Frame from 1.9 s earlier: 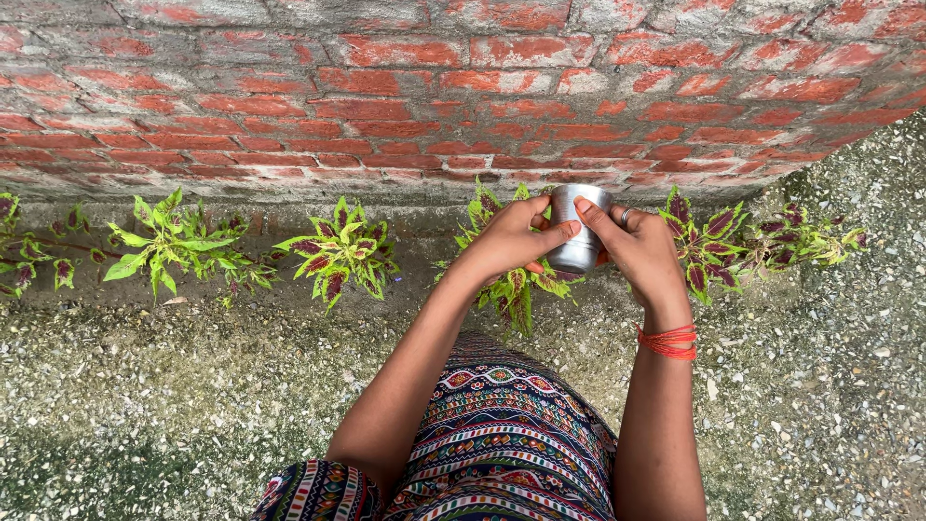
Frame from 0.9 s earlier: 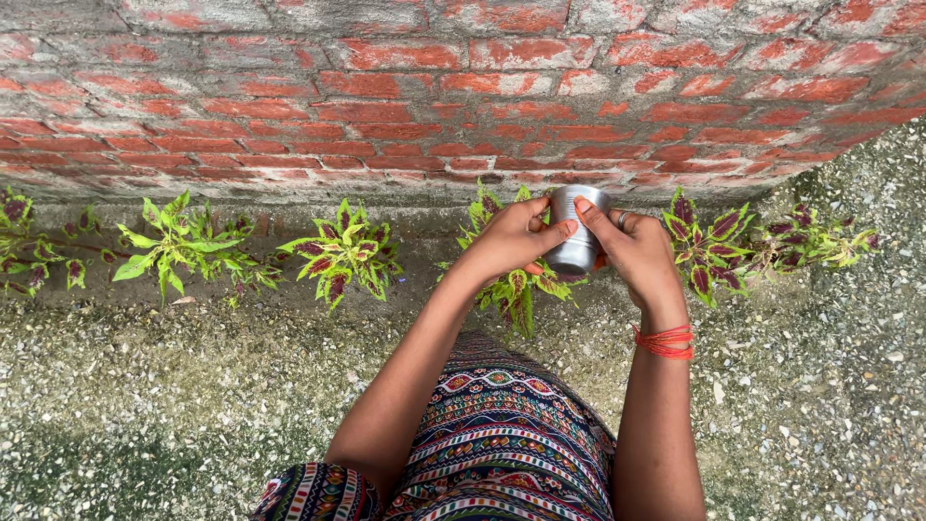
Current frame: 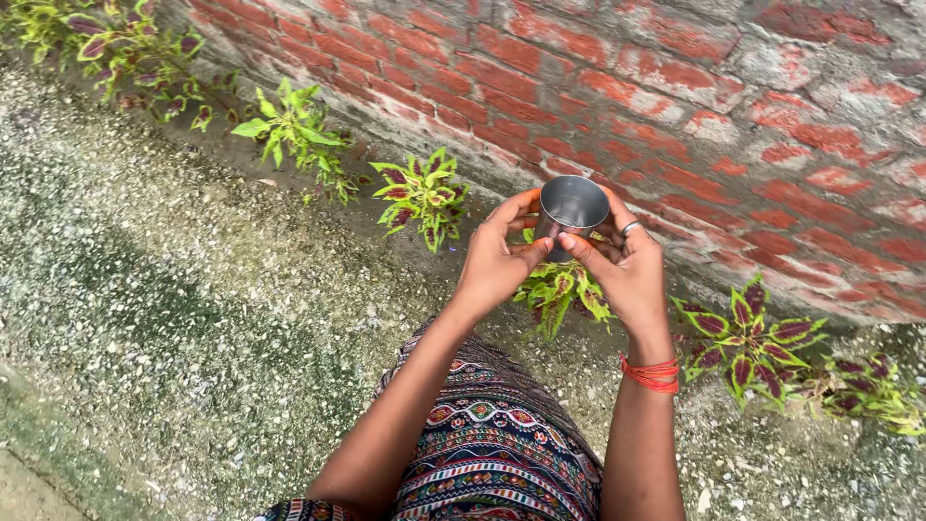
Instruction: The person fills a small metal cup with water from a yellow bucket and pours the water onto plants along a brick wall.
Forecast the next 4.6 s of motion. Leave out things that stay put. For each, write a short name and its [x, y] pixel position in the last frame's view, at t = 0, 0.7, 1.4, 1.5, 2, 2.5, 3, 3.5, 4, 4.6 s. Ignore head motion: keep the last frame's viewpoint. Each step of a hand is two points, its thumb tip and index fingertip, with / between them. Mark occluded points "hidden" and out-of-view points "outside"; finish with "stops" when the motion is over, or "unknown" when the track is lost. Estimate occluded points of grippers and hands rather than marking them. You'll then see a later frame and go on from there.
small metal cup: [572, 216] [328, 210] [40, 171] [13, 148] outside outside outside outside outside outside
left hand: [547, 247]/[543, 191] [327, 246]/[300, 194] [64, 214]/[4, 167] [42, 192]/outside outside outside outside outside outside outside
right hand: [566, 242]/[593, 185] [320, 244]/[342, 175] [37, 211]/[38, 127] [10, 183]/[7, 104] outside outside outside outside outside outside

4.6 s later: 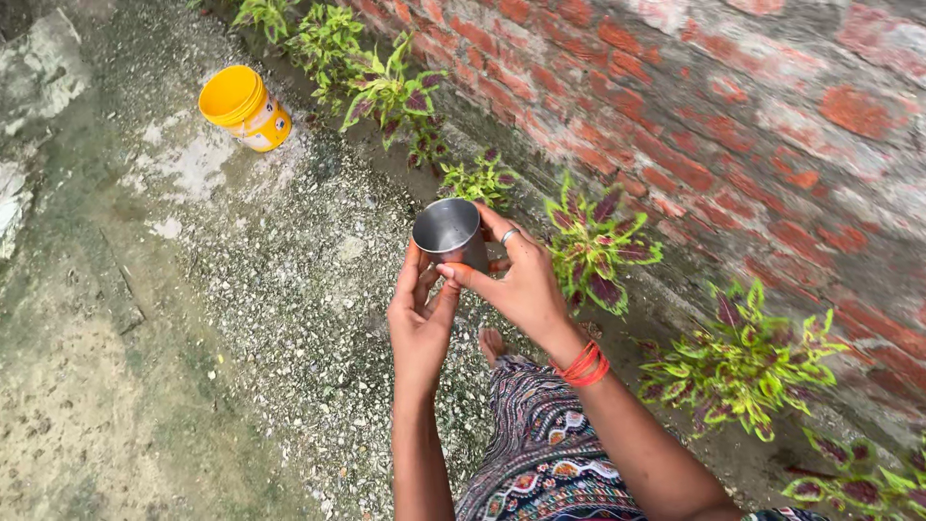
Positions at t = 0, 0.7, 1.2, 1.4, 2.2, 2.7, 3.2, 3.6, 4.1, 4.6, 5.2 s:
small metal cup: [450, 236] [245, 81] [161, 32] [146, 26] outside outside outside outside outside outside [145, 7]
left hand: [455, 281]/[415, 233] [264, 124]/[225, 95] [172, 65]/[151, 39] [151, 56]/[134, 31] outside outside outside outside outside outside [148, 23]/[143, 14]
right hand: [447, 272]/[472, 203] [239, 102]/[251, 49] [147, 48]/[168, 8] [137, 42]/[159, 4] outside outside outside outside outside outside [135, 10]/outside

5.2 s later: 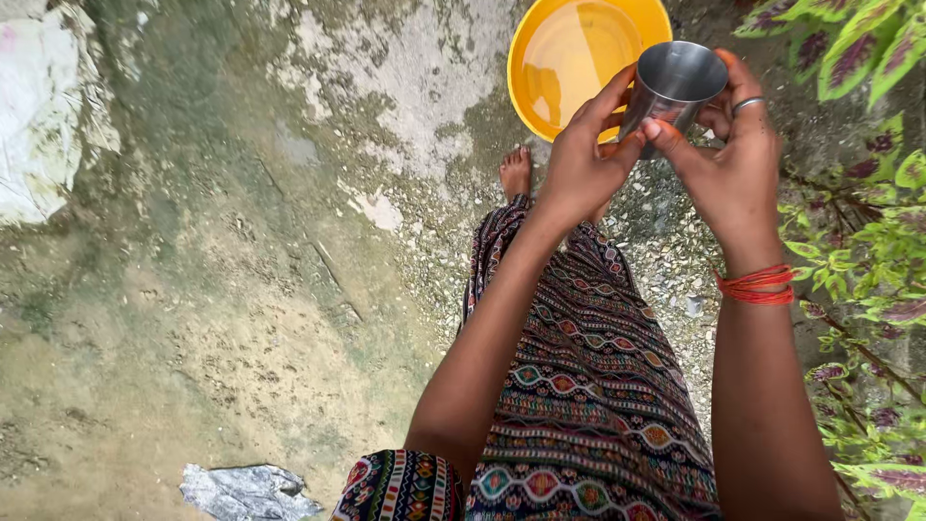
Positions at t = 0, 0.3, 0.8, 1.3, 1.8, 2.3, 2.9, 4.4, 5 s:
small metal cup: [671, 88] [637, 77] [589, 77] [580, 79] [578, 78] [577, 78] [580, 83] [719, 71] outside
left hand: [640, 136]/[630, 64] [617, 117]/[605, 57] [579, 95]/[573, 64] [567, 95]/[561, 68] [573, 92]/[569, 76] [574, 93]/[566, 87] [567, 94]/[570, 72] [677, 95]/[704, 26] outside
right hand: [647, 126]/[714, 59] [622, 107]/[669, 55] [580, 96]/[612, 64] [568, 91]/[599, 66] [575, 91]/[596, 70] [574, 90]/[592, 70] [574, 103]/[595, 77] [676, 120]/[770, 57] outside

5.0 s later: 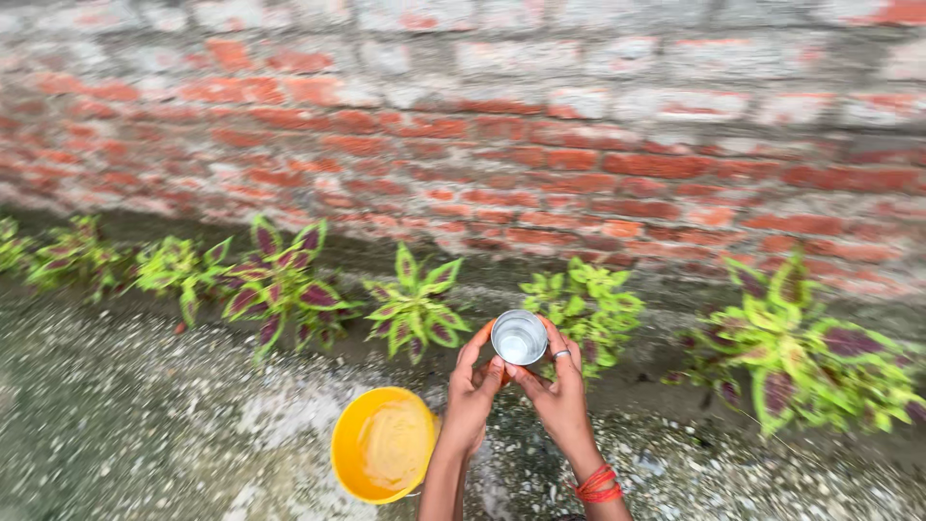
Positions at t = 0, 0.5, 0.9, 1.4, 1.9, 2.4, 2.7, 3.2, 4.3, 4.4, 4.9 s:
small metal cup: [518, 339] [775, 308] outside outside outside outside outside outside hidden hidden hidden
left hand: [502, 358]/[493, 326] [749, 321]/[740, 285] outside outside outside outside outside outside unknown
right hand: [512, 369]/[541, 318] [749, 337]/[824, 296] outside outside outside outside outside outside unknown

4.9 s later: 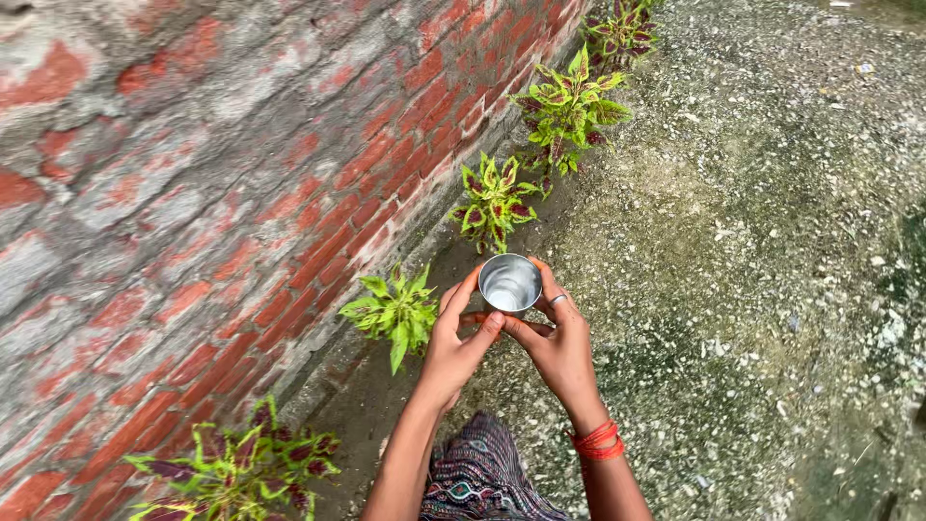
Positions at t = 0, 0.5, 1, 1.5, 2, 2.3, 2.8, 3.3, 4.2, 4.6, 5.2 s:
small metal cup: [509, 285] [591, 124] [658, 35] outside outside outside outside outside outside stops
left hand: [502, 316]/[482, 269] [582, 147]/[566, 119] [651, 50]/[630, 32] [678, 5]/outside outside outside outside outside outside stops
right hand: [501, 319]/[533, 257] [586, 149]/[613, 103] [650, 58]/[673, 19] [677, 11]/outside outside outside outside outside outside outside outside

